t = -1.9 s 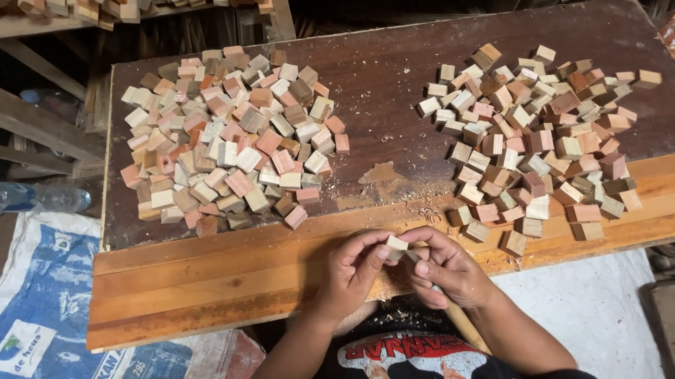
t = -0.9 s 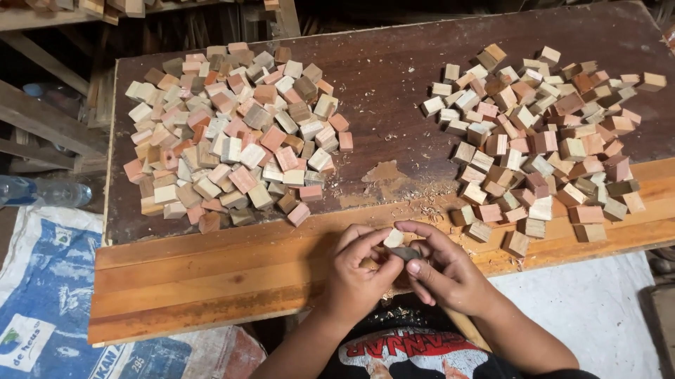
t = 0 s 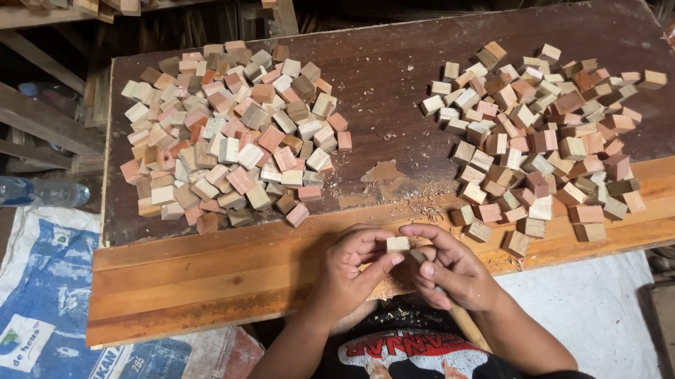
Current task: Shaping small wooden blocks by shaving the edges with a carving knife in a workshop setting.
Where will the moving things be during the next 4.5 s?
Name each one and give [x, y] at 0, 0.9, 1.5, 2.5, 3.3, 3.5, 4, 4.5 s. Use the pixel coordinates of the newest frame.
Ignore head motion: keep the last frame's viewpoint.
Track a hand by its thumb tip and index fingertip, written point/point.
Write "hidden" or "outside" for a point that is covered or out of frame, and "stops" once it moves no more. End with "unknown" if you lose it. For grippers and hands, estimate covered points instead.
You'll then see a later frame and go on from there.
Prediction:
carving knife with long wooden handle: [454, 307] [456, 301] [452, 306] [456, 297] [450, 305] [448, 303] [448, 298] [428, 197]
small pale wooden block: [398, 244] [399, 242] [402, 242] [396, 243] [394, 240] [394, 250] [396, 260] hidden
left hand: [397, 262]/[392, 240] [395, 255]/[393, 231] [400, 264]/[394, 236] [388, 255]/[393, 227] [394, 259]/[389, 233] [394, 265]/[391, 240] [393, 273]/[395, 251] [302, 142]/[300, 137]
right hand: [423, 264]/[402, 228] [428, 257]/[412, 236] [418, 264]/[398, 229] [431, 250]/[416, 229] [417, 261]/[396, 234] [416, 261]/[401, 245] [419, 252]/[403, 238] [347, 107]/[342, 89]

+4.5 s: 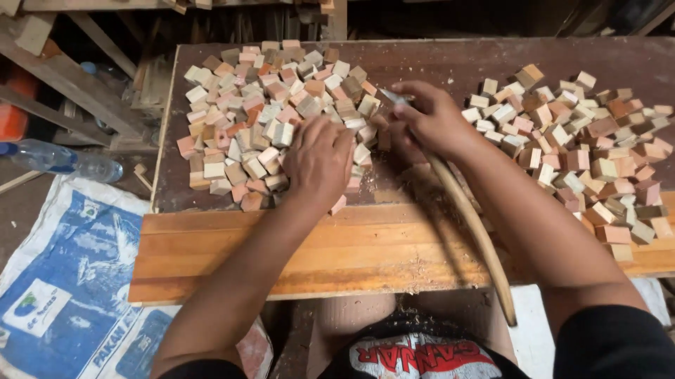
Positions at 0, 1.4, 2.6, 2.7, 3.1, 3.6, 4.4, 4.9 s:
carving knife with long wooden handle: [462, 202] [525, 304] [492, 308] [489, 309] [485, 312] [489, 301] [494, 305] [490, 313]
small pale greenish wooden block: hidden [462, 229] [432, 241] [436, 243] [435, 249] [437, 242] [443, 244] [444, 243]
left hand: [351, 135]/[350, 130] [462, 246]/[461, 220] [435, 257]/[436, 226] [440, 261]/[438, 227] [432, 270]/[428, 245] [430, 251]/[432, 230] [437, 253]/[436, 234] [443, 263]/[438, 235]
right hand: [397, 108]/[393, 92] [508, 254]/[495, 225] [468, 261]/[452, 224] [461, 267]/[443, 226] [453, 272]/[435, 240] [465, 262]/[449, 230] [472, 261]/[454, 234] [459, 271]/[443, 233]

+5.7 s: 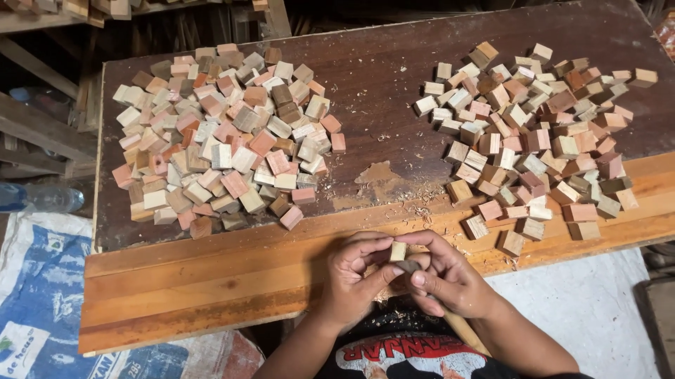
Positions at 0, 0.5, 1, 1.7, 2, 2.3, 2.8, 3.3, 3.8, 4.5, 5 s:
right hand: [414, 276]/[397, 244] [418, 265]/[399, 242] [421, 265]/[405, 244] [416, 264]/[400, 233] [410, 264]/[397, 233] [412, 265]/[397, 242] [405, 267]/[395, 228] [411, 261]/[394, 230] [416, 269]/[395, 234] [418, 268]/[398, 244] [422, 268]/[402, 235]

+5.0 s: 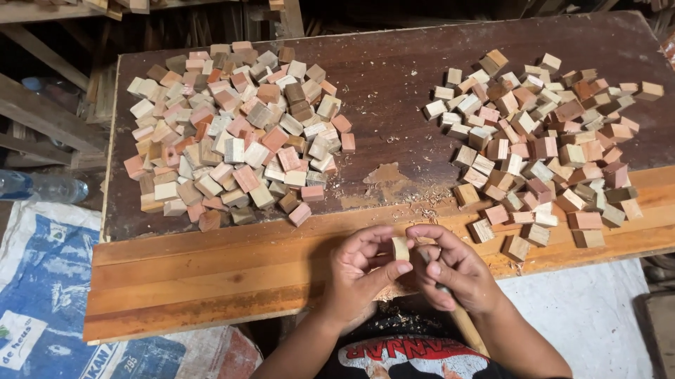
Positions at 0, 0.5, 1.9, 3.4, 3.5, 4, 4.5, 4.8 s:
carving knife with long wooden handle: [455, 308] [452, 316] [451, 311] [367, 185] [368, 181] [570, 247] [539, 305] [513, 308]
small orange-tan wooden block: [467, 194] [467, 194] [467, 194] [467, 194] [467, 194] [467, 194] [470, 193] [452, 204]
left hand: [403, 271]/[393, 229] [401, 270]/[396, 241] [397, 265]/[393, 239] [261, 122]/[249, 103] [248, 121]/[238, 98] [312, 150]/[303, 133] [465, 200]/[463, 191] [453, 213]/[460, 191]
right hand: [429, 265]/[409, 232] [417, 275]/[403, 240] [418, 270]/[402, 242] [284, 98]/[275, 80] [289, 93]/[279, 68] [562, 174]/[548, 128] [548, 254]/[527, 230] [503, 258]/[485, 227]

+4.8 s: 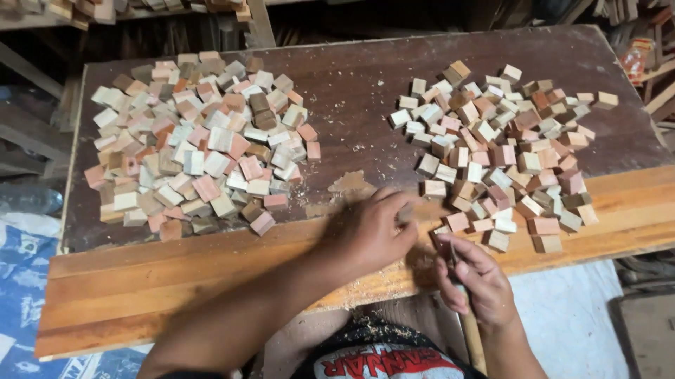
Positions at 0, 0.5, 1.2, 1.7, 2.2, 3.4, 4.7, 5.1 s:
carving knife with long wooden handle: [467, 316] [406, 323] [406, 326] [404, 320] [413, 309] [399, 327] [403, 320] [403, 319]
small orange-tan wooden block: [406, 214] [358, 251] [351, 260] [352, 262] [351, 271] [348, 260] [342, 269] [336, 256]
left hand: [408, 223]/[415, 201] [362, 272]/[347, 256] [350, 278]/[343, 253] [352, 281]/[349, 257] [346, 284]/[352, 260] [350, 280]/[346, 253] [345, 281]/[341, 258] [344, 268]/[335, 244]
right hand: [458, 266]/[441, 236] [371, 281]/[364, 239] [381, 286]/[362, 245] [378, 278]/[362, 256] [383, 260]/[368, 235] [366, 288]/[351, 247] [373, 276]/[354, 255] [374, 275]/[354, 247]

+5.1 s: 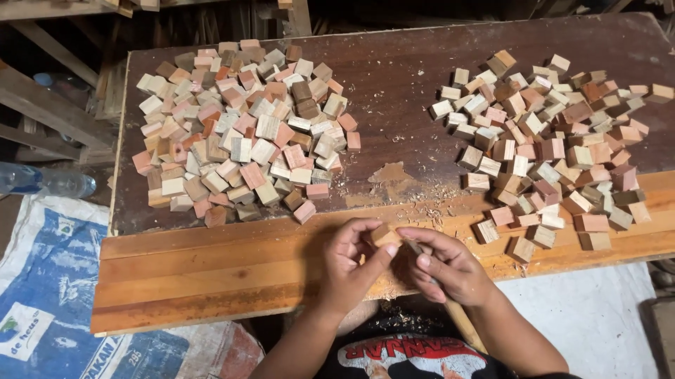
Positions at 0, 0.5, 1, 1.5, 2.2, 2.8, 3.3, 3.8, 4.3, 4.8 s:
small orange-tan wooden block: [385, 237] [391, 235] [392, 236] [399, 245] [399, 252] [396, 238] [397, 243] [393, 237] [399, 241] [398, 258]
left hand: [390, 250]/[382, 226] [392, 255]/[386, 229] [394, 253]/[386, 228] [400, 255]/[395, 233] [395, 265]/[395, 240] [396, 256]/[391, 226] [397, 260]/[393, 232] [392, 250]/[390, 219] [396, 258]/[394, 233] [391, 270]/[393, 248]
right hand: [420, 259]/[401, 230] [404, 266]/[393, 224] [411, 259]/[398, 220] [433, 248]/[414, 216] [424, 263]/[403, 240] [430, 260]/[410, 219] [416, 266]/[397, 230] [423, 257]/[406, 224] [422, 264]/[402, 231] [426, 248]/[410, 225]

